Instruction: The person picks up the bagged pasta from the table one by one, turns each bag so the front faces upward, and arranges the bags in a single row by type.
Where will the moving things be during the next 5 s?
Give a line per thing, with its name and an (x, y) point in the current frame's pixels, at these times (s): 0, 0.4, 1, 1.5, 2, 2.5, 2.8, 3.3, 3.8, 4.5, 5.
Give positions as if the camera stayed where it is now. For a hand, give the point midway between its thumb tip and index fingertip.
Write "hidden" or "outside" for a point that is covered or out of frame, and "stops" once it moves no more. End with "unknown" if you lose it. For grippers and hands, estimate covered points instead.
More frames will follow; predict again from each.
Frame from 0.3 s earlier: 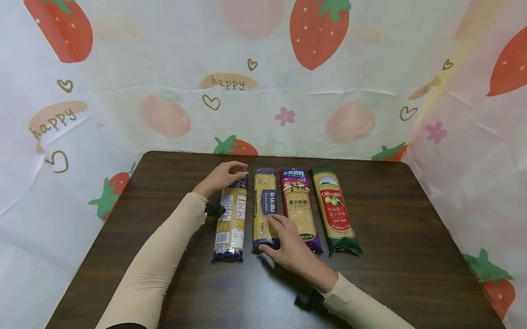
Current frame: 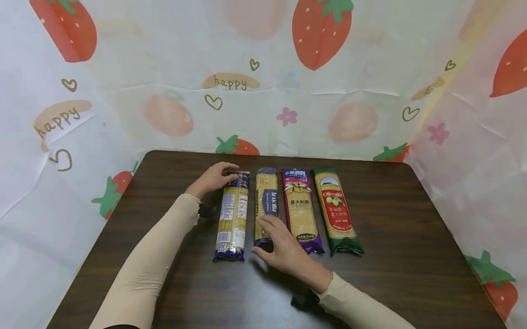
yellow spaghetti bag with dark blue ends and white back label: (233, 216) (233, 216) (233, 217) (233, 216) (233, 217) (235, 212) (241, 209) (248, 203) (250, 203) (252, 198) (255, 194)
right hand: (252, 228) (236, 232) (230, 234) (228, 233) (231, 232) (234, 227) (241, 226) (250, 222) (253, 220) (256, 215) (260, 207)

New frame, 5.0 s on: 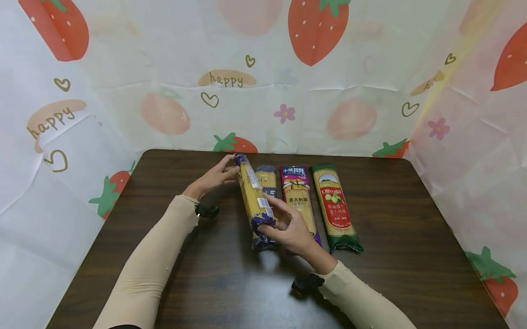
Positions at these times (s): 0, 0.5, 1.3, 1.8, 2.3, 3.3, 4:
yellow spaghetti bag with dark blue ends and white back label: (253, 193) (253, 193) (251, 200) (245, 203) (238, 204) (231, 206) (232, 207)
right hand: (258, 205) (258, 206) (258, 214) (250, 219) (245, 219) (235, 221) (234, 222)

